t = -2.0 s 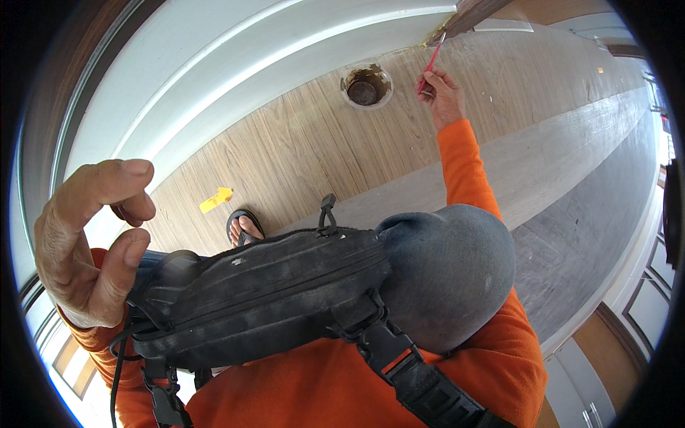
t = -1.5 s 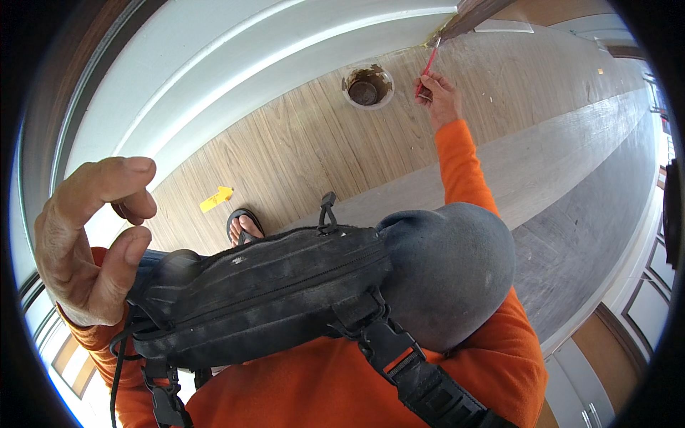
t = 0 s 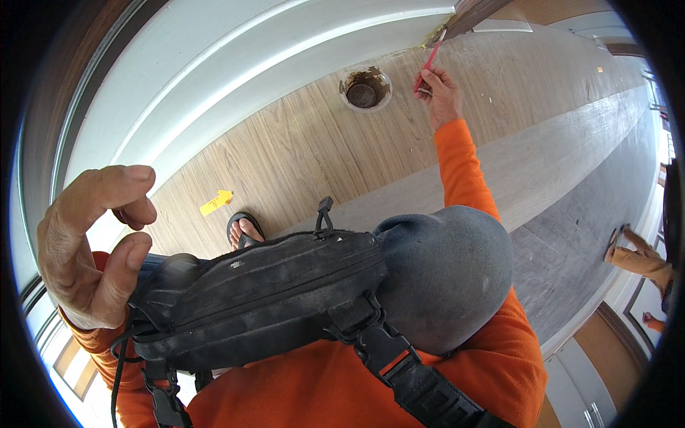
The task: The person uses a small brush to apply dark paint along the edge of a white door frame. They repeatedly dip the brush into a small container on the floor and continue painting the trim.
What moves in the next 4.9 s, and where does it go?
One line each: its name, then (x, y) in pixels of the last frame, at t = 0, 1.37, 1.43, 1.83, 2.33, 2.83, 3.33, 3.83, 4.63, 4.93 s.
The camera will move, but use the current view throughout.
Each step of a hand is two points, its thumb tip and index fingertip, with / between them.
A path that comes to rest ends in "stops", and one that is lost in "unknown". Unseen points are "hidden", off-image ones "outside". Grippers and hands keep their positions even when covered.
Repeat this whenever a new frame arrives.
small red-handled paintbrush: (430, 60) (429, 58) (428, 58) (426, 61) (433, 59) (428, 58) (432, 69) (394, 88) (389, 82) (400, 88)
left hand: (139, 244)/(136, 182) (139, 242)/(135, 183) (138, 243)/(135, 185) (140, 244)/(136, 182) (139, 240)/(138, 182) (134, 236)/(140, 179) (140, 234)/(145, 176) (148, 227)/(161, 158) (146, 236)/(158, 165) (144, 238)/(155, 169)
right hand: (426, 72)/(425, 71) (424, 69)/(423, 67) (423, 69)/(422, 68) (422, 72)/(420, 70) (428, 72)/(425, 69) (423, 70)/(422, 68) (428, 84)/(426, 80) (424, 91)/(420, 85) (397, 78)/(394, 77) (416, 83)/(414, 82)

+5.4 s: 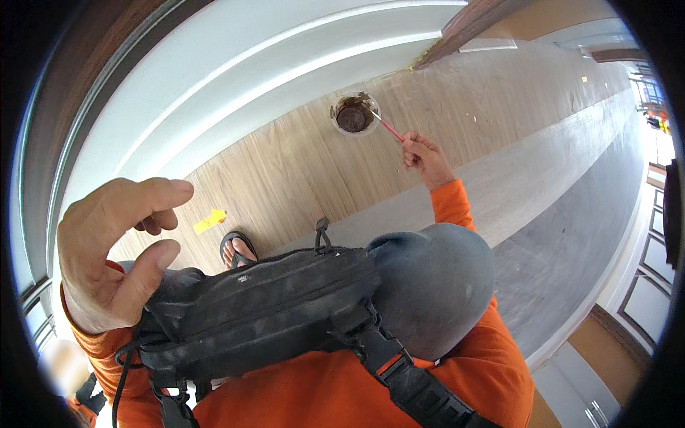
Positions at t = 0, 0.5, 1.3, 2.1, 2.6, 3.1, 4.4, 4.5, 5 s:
small red-handled paintbrush: (394, 132) (423, 97) (428, 80) (428, 81) (427, 81) (428, 79) (427, 80) stops
right hand: (409, 141)/(406, 143) (426, 116)/(422, 108) (425, 97)/(421, 91) (424, 94)/(422, 89) (424, 94)/(421, 89) stops

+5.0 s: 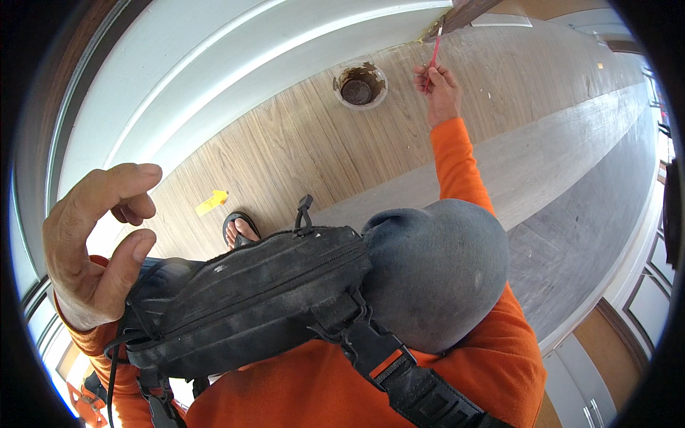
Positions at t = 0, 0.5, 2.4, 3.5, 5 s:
small red-handled paintbrush: (435, 56) (434, 51) (430, 59) (422, 63) (431, 65)

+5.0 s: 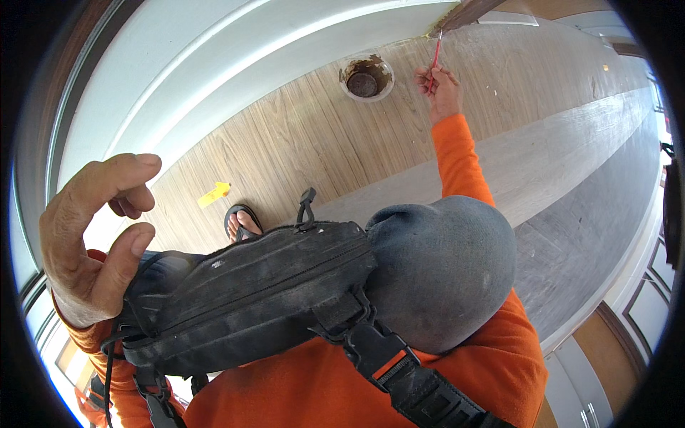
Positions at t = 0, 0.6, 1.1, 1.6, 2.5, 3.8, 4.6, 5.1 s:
small red-handled paintbrush: (436, 59) (435, 59) (423, 65) (421, 62) (428, 64) (421, 57) stops
right hand: (433, 70)/(429, 67) (433, 71)/(429, 67) (423, 78)/(418, 77) (422, 70)/(417, 71) (423, 77)/(417, 76) (420, 64)/(413, 63) (414, 64)/(406, 63) (417, 58)/(409, 57)

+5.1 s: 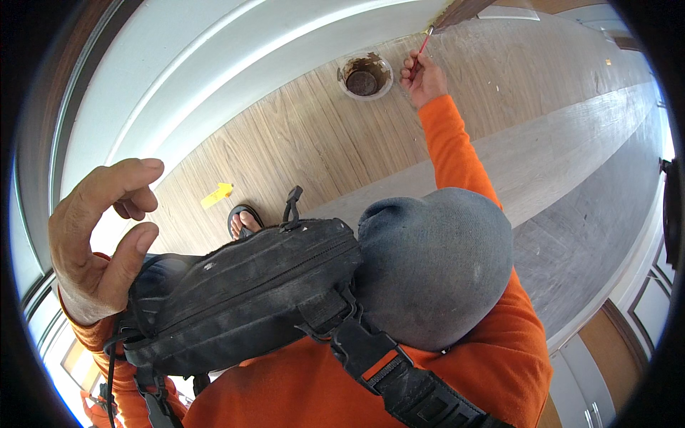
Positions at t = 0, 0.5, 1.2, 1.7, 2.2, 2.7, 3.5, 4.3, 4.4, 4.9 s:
small red-handled paintbrush: (420, 52) (423, 46) (432, 42) (437, 39) (452, 44) (467, 76) (422, 38) (299, 50) (228, 63) (126, 136)
left hand: (141, 229)/(147, 169) (139, 234)/(141, 175) (140, 235)/(142, 176) (139, 237)/(141, 178) (141, 245)/(143, 184) (163, 242)/(172, 181) (175, 230)/(177, 173) (222, 151)/(217, 64) (231, 138)/(224, 55) (129, 149)/(141, 124)
right hand: (420, 56)/(411, 55) (423, 53)/(415, 52) (433, 50)/(422, 49) (436, 46)/(426, 47) (452, 61)/(442, 63) (461, 87)/(456, 86) (420, 48)/(435, 22) (320, 82)/(326, 23) (275, 94)/(278, 11) (419, 48)/(442, 17)

